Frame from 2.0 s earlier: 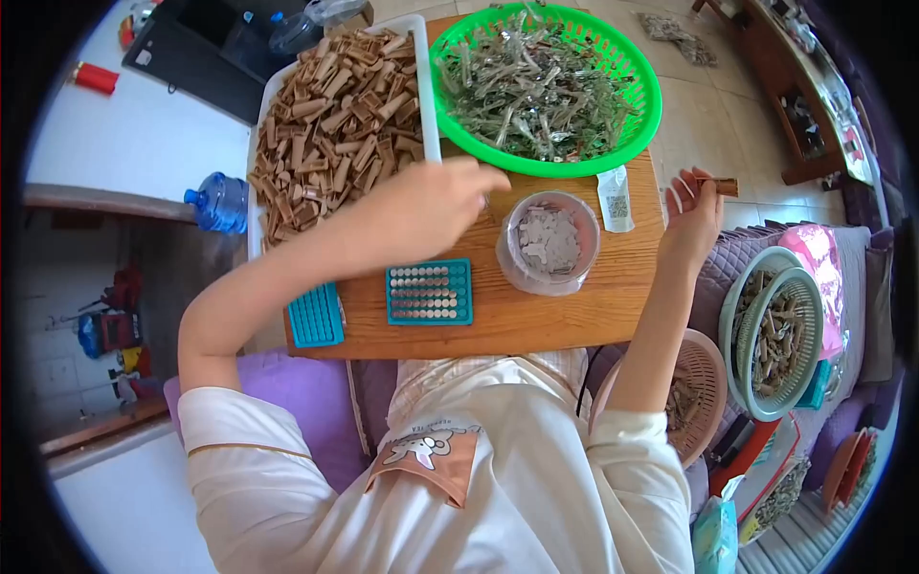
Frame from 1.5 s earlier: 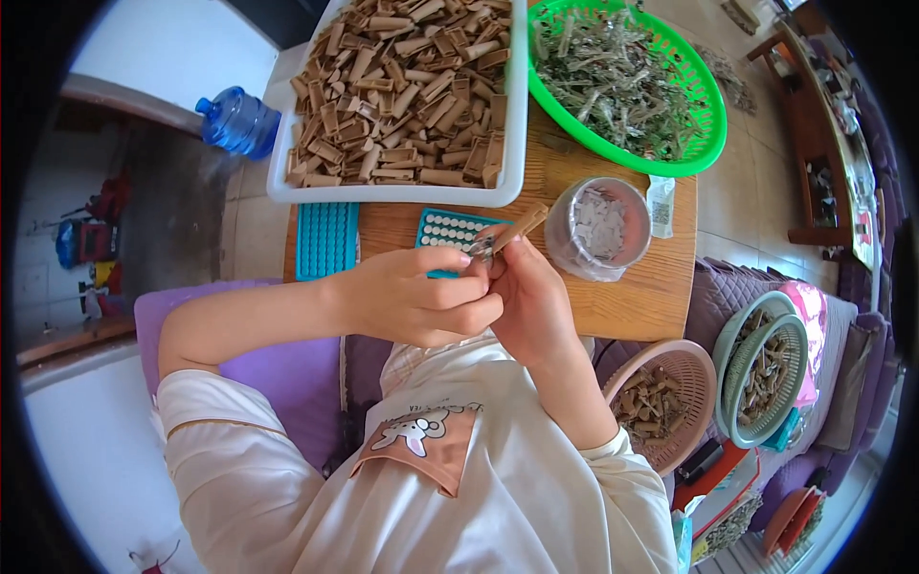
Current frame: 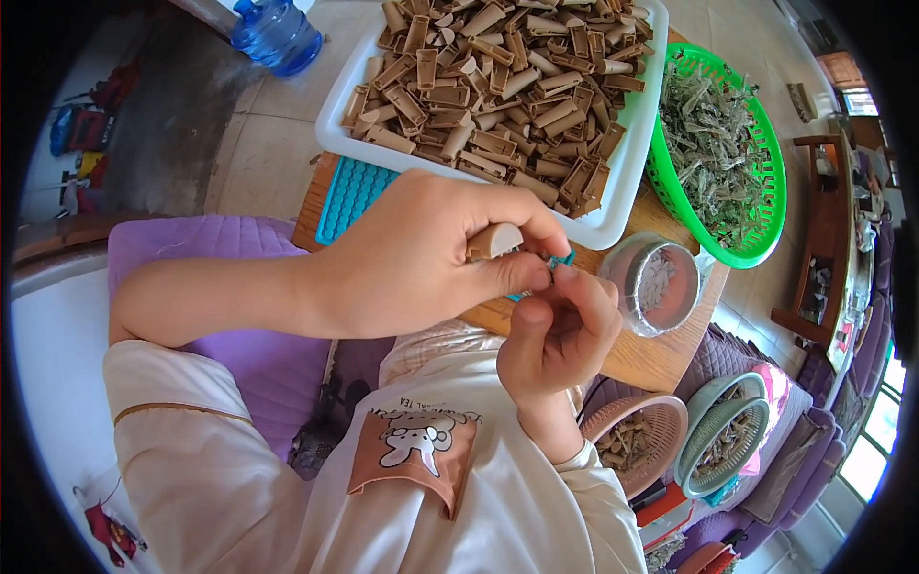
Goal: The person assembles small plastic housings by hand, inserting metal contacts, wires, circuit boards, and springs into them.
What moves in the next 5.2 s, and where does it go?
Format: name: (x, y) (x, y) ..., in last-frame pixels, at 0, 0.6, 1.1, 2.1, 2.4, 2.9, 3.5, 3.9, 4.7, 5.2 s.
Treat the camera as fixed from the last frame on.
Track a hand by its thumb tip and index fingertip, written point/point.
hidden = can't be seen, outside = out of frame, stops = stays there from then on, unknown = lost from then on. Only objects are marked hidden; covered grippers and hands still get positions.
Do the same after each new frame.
brown plastic housing half: (494, 241) (500, 246) (502, 269) (531, 230) (522, 225) (513, 212) (528, 216) (505, 238) (505, 195) (480, 287)
circuit board with LED wire bundle: (551, 267) (538, 289) (532, 299) (528, 244) (514, 262) (508, 236) (525, 218) (465, 171) (502, 183) (482, 284)
left hand: (520, 277)/(532, 249) (529, 334)/(518, 269) (531, 361)/(532, 277) (546, 290)/(566, 190) (549, 229)/(554, 181) (538, 182)/(549, 156) (524, 233)/(540, 207) (508, 259)/(528, 234) (511, 190)/(522, 171) (485, 277)/(507, 249)
right hand: (522, 293)/(560, 275) (526, 301)/(557, 292) (530, 316)/(561, 319) (502, 275)/(529, 273) (525, 280)/(563, 272) (517, 261)/(563, 238) (689, 102)/(684, 85) (674, 41)/(678, 35) (781, 115)/(784, 91) (519, 338)/(513, 313)

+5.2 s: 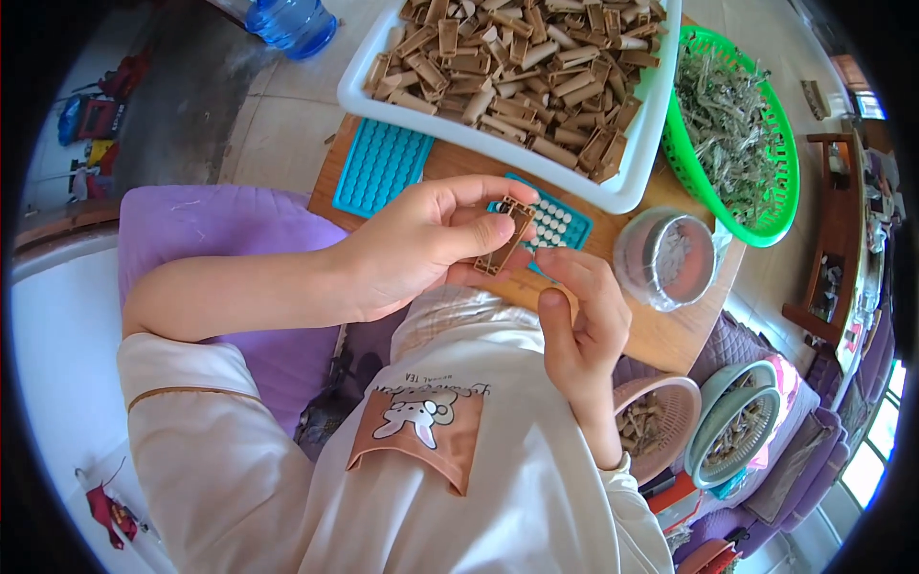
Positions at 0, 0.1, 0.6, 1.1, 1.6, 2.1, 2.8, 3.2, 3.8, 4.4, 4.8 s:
brown plastic housing half: (504, 237) (487, 248) (479, 260) (487, 244) (488, 247) (464, 275) (484, 269) (470, 268) (476, 267) (493, 262) (499, 270)
circuit board with LED wire bundle: (505, 234) (489, 244) (481, 256) (488, 241) (490, 240) (476, 260) (487, 264) (485, 261) (483, 256) (476, 215) (470, 213)
left hand: (510, 223)/(530, 201) (497, 238)/(517, 216) (489, 248)/(504, 234) (495, 230)/(510, 219) (491, 259)/(510, 236) (479, 265)/(495, 265) (485, 274)/(502, 264) (477, 271)/(495, 265) (487, 258)/(503, 258) (485, 273)/(509, 258) (486, 287)/(509, 266)
right hand: (541, 295)/(537, 265) (534, 298)/(538, 268) (500, 291)/(499, 271) (568, 251)/(572, 244) (496, 262)/(510, 249) (491, 290)/(498, 272) (537, 273)/(548, 267) (490, 283)/(500, 270) (554, 269)/(556, 264) (501, 279)/(516, 271) (507, 285)/(523, 279)

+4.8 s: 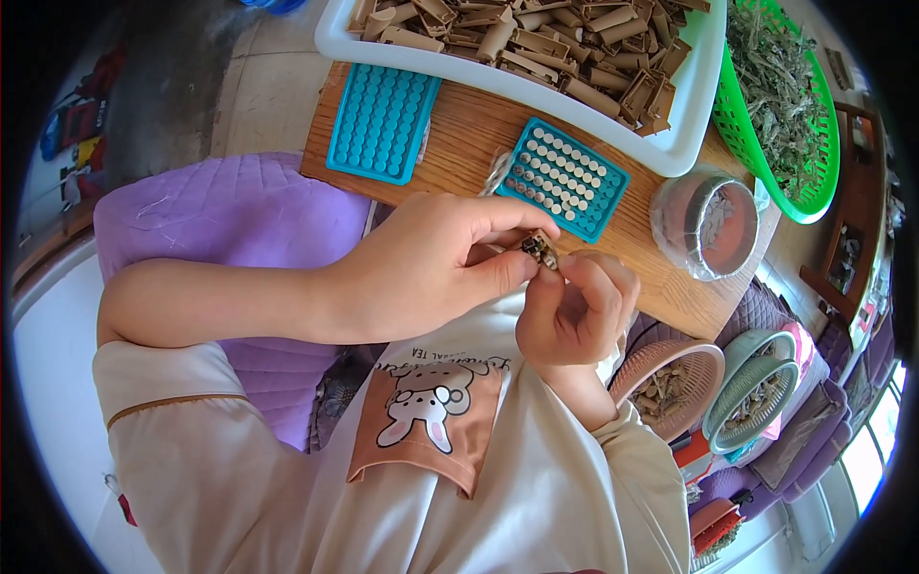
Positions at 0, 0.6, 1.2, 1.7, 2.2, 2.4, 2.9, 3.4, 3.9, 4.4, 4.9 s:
brown plastic housing half: (534, 247) (527, 262) (496, 228) (520, 211) (522, 180) (525, 167) (558, 128) (525, 126) (550, 166) (564, 263) (550, 322)
circuit board with LED wire bundle: (497, 175) (512, 190) (513, 208) (525, 197) (528, 166) (531, 155) (508, 50) (468, 35) (516, 62) (575, 98) hidden
brown plastic housing half: hidden hidden hidden hidden (670, 64) (669, 129) (620, 157) (527, 148) (544, 186) (556, 286) (538, 349)
silver button battery: (550, 260) (529, 265) hidden hidden (537, 156) (539, 145) hidden hidden hidden hidden hidden
left hand: (519, 270)/(546, 240) (508, 276)/(530, 255) (512, 215)/(535, 218) (536, 196)/(555, 181) (527, 160)/(552, 149) (516, 144)/(551, 133) (562, 174)/(571, 111) (545, 185)/(553, 114) (568, 225)/(565, 162) (537, 382)/(614, 237) (545, 433)/(617, 254)
right hand: (542, 261)/(564, 260) (530, 277)/(562, 252) (597, 167)/(589, 142) (640, 97)/(631, 89) (680, 94)/(677, 72) (698, 152)/(696, 130) (600, 197)/(623, 160) (492, 179)/(524, 155) (462, 188)/(478, 184) (483, 285)/(544, 211) (532, 399)/(519, 255)

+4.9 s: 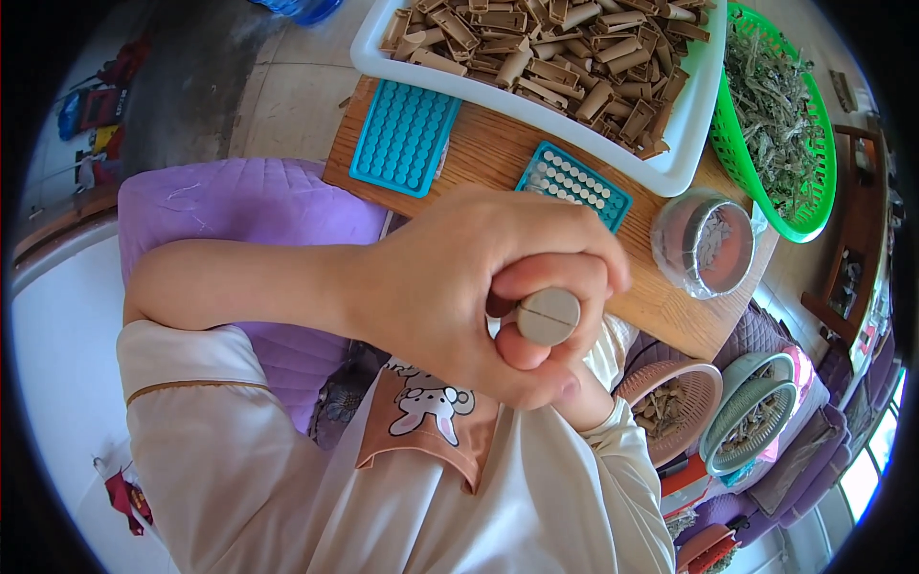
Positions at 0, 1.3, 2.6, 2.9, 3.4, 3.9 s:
brown plastic housing half: (553, 304) (541, 187) (535, 226) (538, 236) (538, 228) (621, 301)
circuit board with LED wire bundle: hidden (534, 234) (486, 290) hidden hidden hidden
brown plastic housing half: (543, 327) (544, 191) (539, 229) (541, 239) (542, 232) (624, 304)
left hand: (547, 411)/(612, 255) (556, 149)/(565, 171) (546, 163)/(568, 219) (557, 178)/(569, 229) (558, 172)/(560, 229) (561, 203)/(566, 221)
right hand: (538, 357)/(529, 244) (708, 235)/(712, 237) (579, 213)/(598, 204) (572, 222)/(588, 215) (568, 207)/(579, 207) (646, 328)/(655, 293)

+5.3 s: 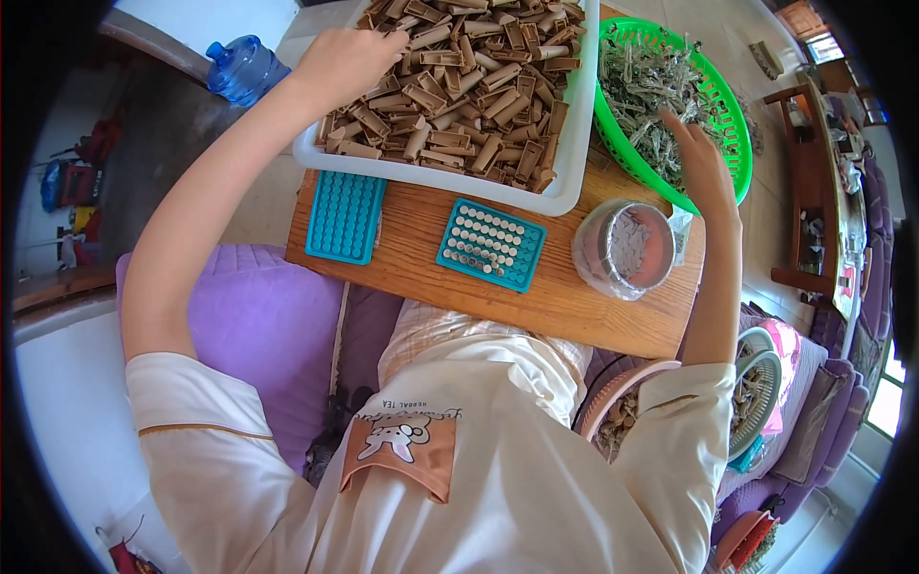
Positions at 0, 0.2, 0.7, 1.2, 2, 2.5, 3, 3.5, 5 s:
brown plastic housing half: hidden (400, 84) (424, 180) (441, 202) (435, 195) (422, 186) (429, 199) (436, 218) (432, 265)
circuit board with LED wire bundle: hidden hidden (641, 137) (461, 220) (432, 195) (419, 180) (427, 199) (433, 211) (433, 248)
left hand: (387, 55)/(387, 45) (395, 99)/(400, 100) (420, 159)/(459, 163) (446, 238)/(459, 185) (426, 188)/(449, 164) (404, 165)/(439, 158) (419, 196)/(436, 172) (435, 215)/(455, 194) (437, 257)/(454, 236)
right hand: (685, 149)/(673, 124) (704, 121)/(700, 100) (648, 151)/(635, 101) (466, 239)/(481, 219) (445, 237)/(454, 203) (436, 225)/(460, 170) (426, 231)/(438, 182) (439, 226)/(435, 196) (454, 265)/(454, 249)

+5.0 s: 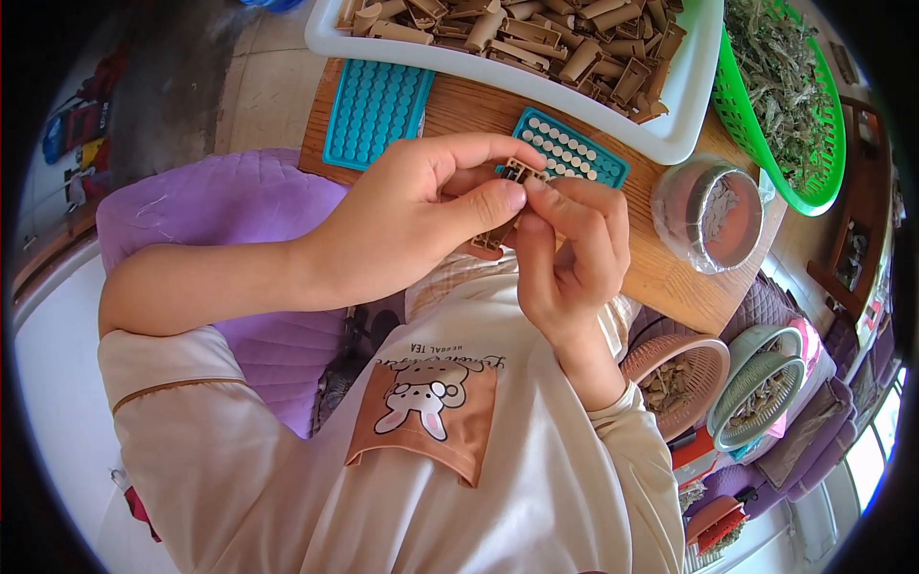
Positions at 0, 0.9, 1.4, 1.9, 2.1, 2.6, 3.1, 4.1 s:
brown plastic housing half: (510, 204) (526, 220) (525, 229) (501, 240) (492, 261) (513, 254) (527, 244) (521, 261)
circuit board with LED wire bundle: (514, 179) (526, 213) (526, 224) (507, 229) (501, 247) (520, 244) (525, 244) (522, 261)
silver button battery: hidden (604, 190) (550, 238) hidden hidden hidden hidden hidden
silver button battery: hidden hidden hidden hidden hidden (594, 194) (544, 257) hidden
left hand: (523, 198)/(543, 164) (520, 230)/(548, 212) (523, 243)/(546, 226) (509, 235)/(526, 232) (508, 255)/(520, 258) (520, 260)/(536, 249) (518, 272)/(542, 240) (507, 274)/(529, 259)
right hand: (534, 203)/(546, 188) (602, 202)/(611, 190) (543, 246)/(563, 235) (558, 233)/(562, 212) (605, 196)/(612, 179) (593, 205)/(599, 199) (539, 254)/(559, 253) (543, 242)/(547, 179)

